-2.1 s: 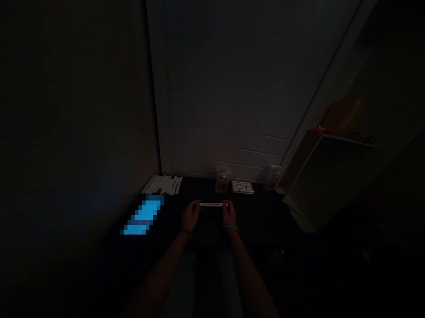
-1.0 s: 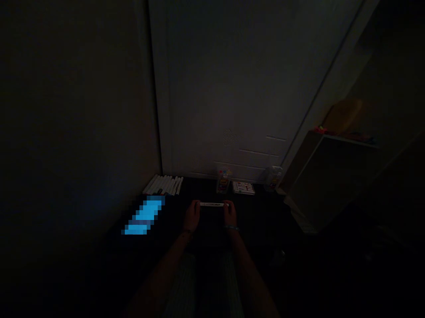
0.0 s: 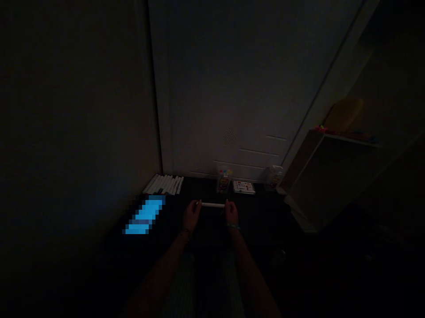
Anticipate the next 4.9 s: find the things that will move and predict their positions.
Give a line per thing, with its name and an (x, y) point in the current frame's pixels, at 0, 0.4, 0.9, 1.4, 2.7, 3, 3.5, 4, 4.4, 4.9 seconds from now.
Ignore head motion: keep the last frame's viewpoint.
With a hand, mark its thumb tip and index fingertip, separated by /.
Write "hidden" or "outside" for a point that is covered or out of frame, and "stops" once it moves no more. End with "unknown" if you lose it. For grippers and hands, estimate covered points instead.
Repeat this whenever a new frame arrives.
right hand: (228, 202)/(226, 207) (227, 203)/(225, 204) (226, 204)/(224, 204) (226, 204)/(224, 204) (221, 206)/(223, 201) stops

